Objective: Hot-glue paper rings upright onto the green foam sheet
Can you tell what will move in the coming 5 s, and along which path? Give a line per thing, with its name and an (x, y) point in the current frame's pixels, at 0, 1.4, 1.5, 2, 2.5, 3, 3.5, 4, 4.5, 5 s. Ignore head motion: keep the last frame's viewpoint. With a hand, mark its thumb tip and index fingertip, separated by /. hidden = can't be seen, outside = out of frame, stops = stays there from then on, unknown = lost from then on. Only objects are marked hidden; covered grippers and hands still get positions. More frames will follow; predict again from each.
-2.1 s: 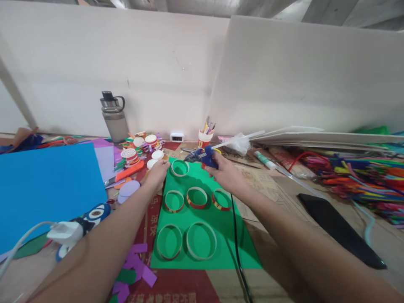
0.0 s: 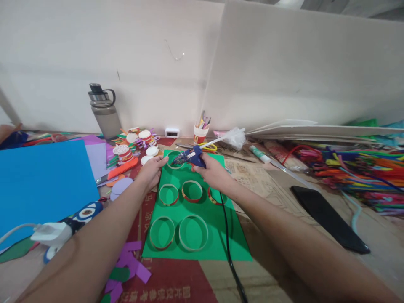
blue hot glue gun: (193, 157) (190, 154) (190, 154) (190, 153) (198, 151) stops
left hand: (171, 158)/(172, 157) (170, 157)/(170, 157) (171, 157)/(170, 157) (172, 157)/(171, 158) (173, 159)/(171, 156) (173, 159)/(171, 155) (178, 165)/(174, 157) stops
right hand: (193, 167)/(191, 159) (192, 165)/(190, 156) (191, 164)/(189, 154) (190, 163)/(189, 153) (201, 162)/(197, 153) (200, 163)/(197, 155) (201, 162)/(200, 157) (201, 161)/(200, 154) stops

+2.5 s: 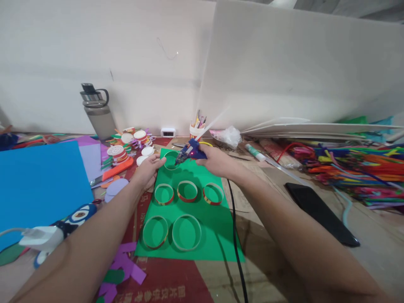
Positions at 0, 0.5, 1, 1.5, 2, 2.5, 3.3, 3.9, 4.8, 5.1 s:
right hand: (196, 161)/(192, 153) (195, 163)/(192, 155) (196, 162)/(195, 156) (196, 160)/(194, 153) (195, 161)/(194, 153) (198, 161)/(196, 151) (193, 160)/(190, 152) (190, 160)/(190, 152) stops

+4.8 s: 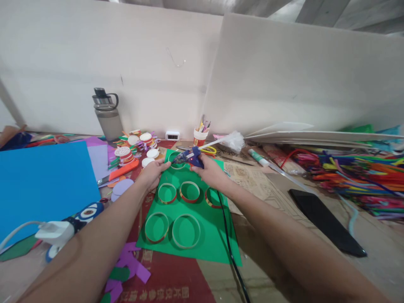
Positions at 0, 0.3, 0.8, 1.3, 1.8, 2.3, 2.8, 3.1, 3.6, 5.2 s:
blue hot glue gun: (193, 157) (193, 155) (195, 154) (196, 156) (202, 150) (212, 159) (227, 161) (231, 158) (231, 157) (238, 155)
paper ring: (177, 160) (179, 160) (178, 159) (177, 159) (178, 159) (177, 169) stops
paper ring: (186, 231) (186, 231) (186, 231) (186, 231) (186, 231) (186, 231) (186, 231) (186, 231) (185, 234) (198, 169)
left hand: (174, 163)/(174, 159) (174, 164)/(175, 159) (175, 163)/(175, 158) (175, 164)/(174, 157) (175, 163)/(173, 156) (169, 160)/(168, 155) (174, 161)/(173, 160) (189, 183)/(186, 182) (184, 222)/(187, 217) (197, 173)/(197, 156)
right hand: (191, 166)/(190, 156) (192, 165)/(191, 155) (192, 163)/(192, 151) (195, 168)/(195, 162) (205, 161)/(203, 154) (207, 169)/(209, 164) (222, 168)/(226, 166) (226, 166)/(228, 163) (226, 165)/(231, 164) (231, 162)/(234, 160)

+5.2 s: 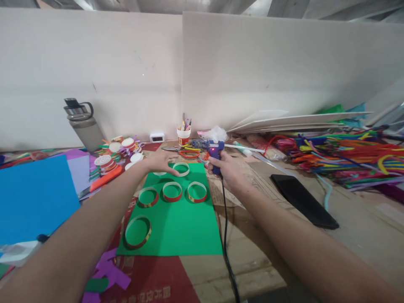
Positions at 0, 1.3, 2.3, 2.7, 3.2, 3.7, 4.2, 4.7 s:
blue hot glue gun: (214, 151) (204, 162) (205, 165) (205, 165) (198, 155) (199, 161) stops
right hand: (207, 158)/(212, 156) (198, 171)/(204, 169) (199, 173)/(204, 171) (197, 172)/(202, 170) (193, 164)/(197, 160) (193, 169)/(197, 166) stops

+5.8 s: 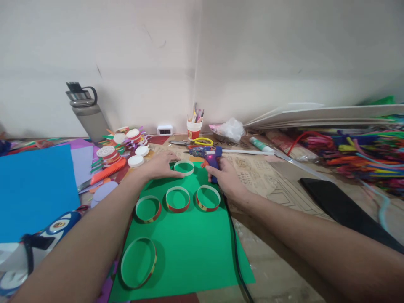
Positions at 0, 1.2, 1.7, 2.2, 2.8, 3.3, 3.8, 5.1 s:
blue hot glue gun: (212, 157) (213, 157) (214, 154) (204, 159) (198, 160) stops
right hand: (205, 166)/(209, 162) (205, 166)/(209, 162) (207, 164)/(210, 160) (207, 168)/(205, 160) (203, 170)/(200, 160) (198, 170)/(196, 158) (203, 170)/(199, 159) (200, 170)/(197, 156)

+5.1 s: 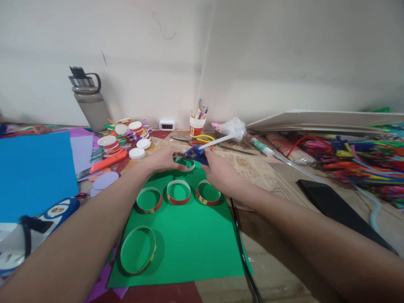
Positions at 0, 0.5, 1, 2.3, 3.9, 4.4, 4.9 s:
right hand: (202, 164)/(199, 150) (209, 169)/(201, 156) (209, 168)/(200, 154) (210, 168)/(201, 158) (211, 168)/(201, 157) (206, 163)/(201, 153) (202, 165)/(201, 157)

